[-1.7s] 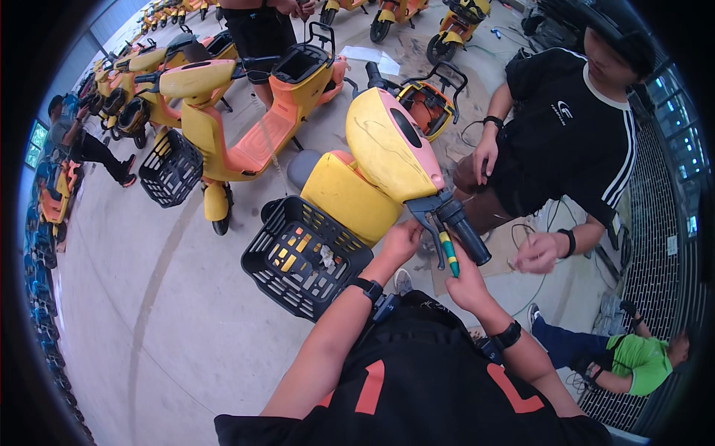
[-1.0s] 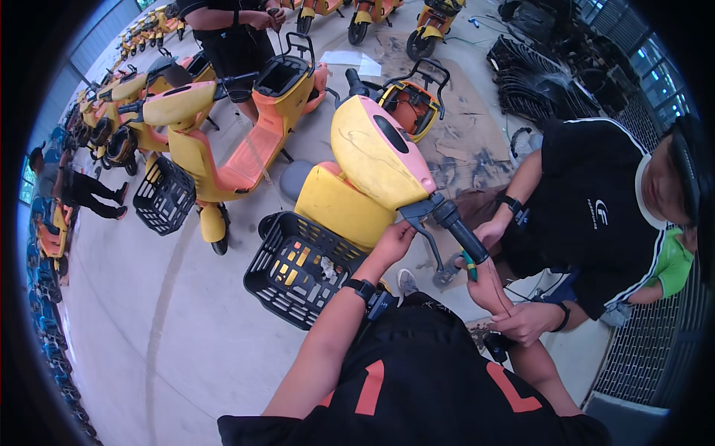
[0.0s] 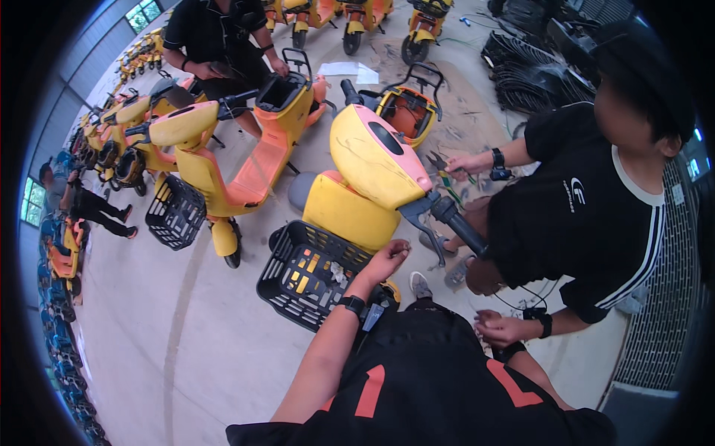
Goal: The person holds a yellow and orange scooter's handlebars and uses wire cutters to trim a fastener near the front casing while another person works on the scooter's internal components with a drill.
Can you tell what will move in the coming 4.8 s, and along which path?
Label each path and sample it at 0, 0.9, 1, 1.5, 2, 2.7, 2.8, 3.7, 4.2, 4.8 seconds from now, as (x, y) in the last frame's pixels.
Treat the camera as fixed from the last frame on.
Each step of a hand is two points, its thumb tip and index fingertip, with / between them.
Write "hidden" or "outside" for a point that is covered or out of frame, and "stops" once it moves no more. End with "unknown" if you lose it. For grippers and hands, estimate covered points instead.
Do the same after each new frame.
small thin metal tool: hidden (480, 367) (470, 366) (375, 374) (349, 412) (316, 395) (319, 396) (327, 393) (329, 398) hidden
left hand: (407, 253)/(405, 245) (469, 375)/(475, 363) (461, 378)/(460, 373) (373, 387)/(373, 388) (353, 423)/(354, 419) (321, 404)/(324, 400) (324, 404)/(327, 401) (328, 404)/(329, 404) stops
right hand: (481, 322)/(475, 315) (481, 356)/(468, 348) (471, 343)/(461, 341) (469, 338)/(468, 338) (470, 354)/(471, 356) (454, 376)/(454, 373) (458, 376)/(459, 374) (444, 364)/(443, 365) (445, 361)/(445, 362) (441, 359)/(439, 359)

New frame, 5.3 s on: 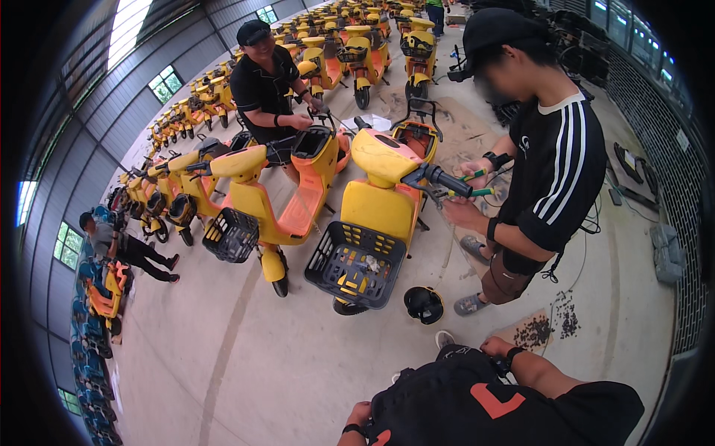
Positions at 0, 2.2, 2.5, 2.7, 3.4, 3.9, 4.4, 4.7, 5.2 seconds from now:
right hand: (481, 349)/(481, 350) (397, 203)/(418, 185) (414, 295)/(411, 291) (451, 337)/(454, 334) (460, 337)/(461, 340) (472, 335)/(474, 336) (463, 337)/(465, 339) stops

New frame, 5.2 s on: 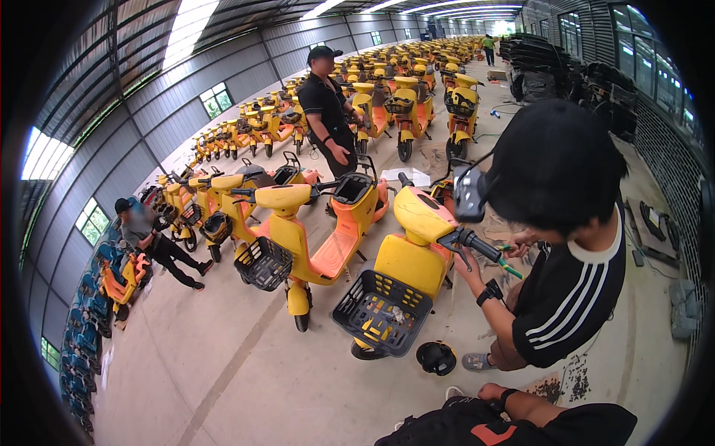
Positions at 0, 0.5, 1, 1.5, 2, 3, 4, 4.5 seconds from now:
right hand: (477, 397)/(479, 398) (478, 397)/(479, 399) (479, 398)/(480, 400) (478, 401)/(479, 401) (477, 402)/(480, 402) (482, 407)/(482, 407) (492, 420)/(492, 420) (487, 413)/(489, 413)

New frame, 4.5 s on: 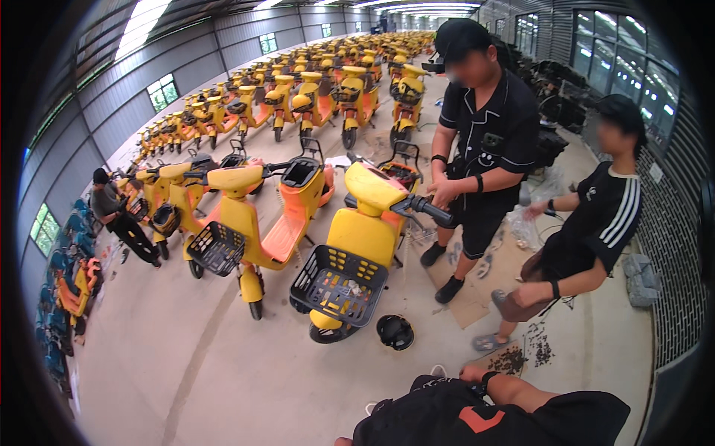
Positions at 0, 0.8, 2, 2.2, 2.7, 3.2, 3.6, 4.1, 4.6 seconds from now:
left hand: (362, 444)/outside (382, 421)/(374, 423) (356, 408)/(357, 410) (357, 403)/(357, 406) (362, 393)/(357, 396) (380, 391)/(371, 398) (382, 393)/(373, 399) (383, 396)/(373, 403) (382, 389)/(373, 392)
right hand: (457, 379)/(459, 379) (476, 348)/(475, 353) (470, 295)/(469, 291) (465, 245)/(463, 243) (429, 221)/(430, 229) stops

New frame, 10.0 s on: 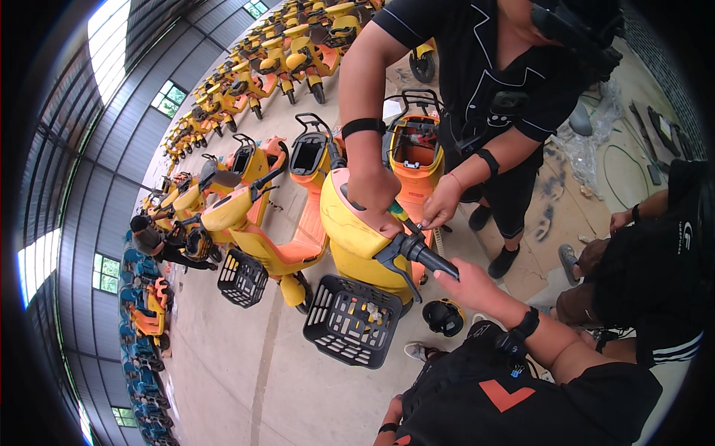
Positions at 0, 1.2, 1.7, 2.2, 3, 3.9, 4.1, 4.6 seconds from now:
right hand: (439, 275)/(449, 275) (437, 280)/(458, 279) (437, 279)/(458, 279) (437, 279)/(459, 279) (437, 278)/(459, 279) (453, 259)/(448, 272) (466, 256)/(465, 272) (480, 248)/(476, 247)

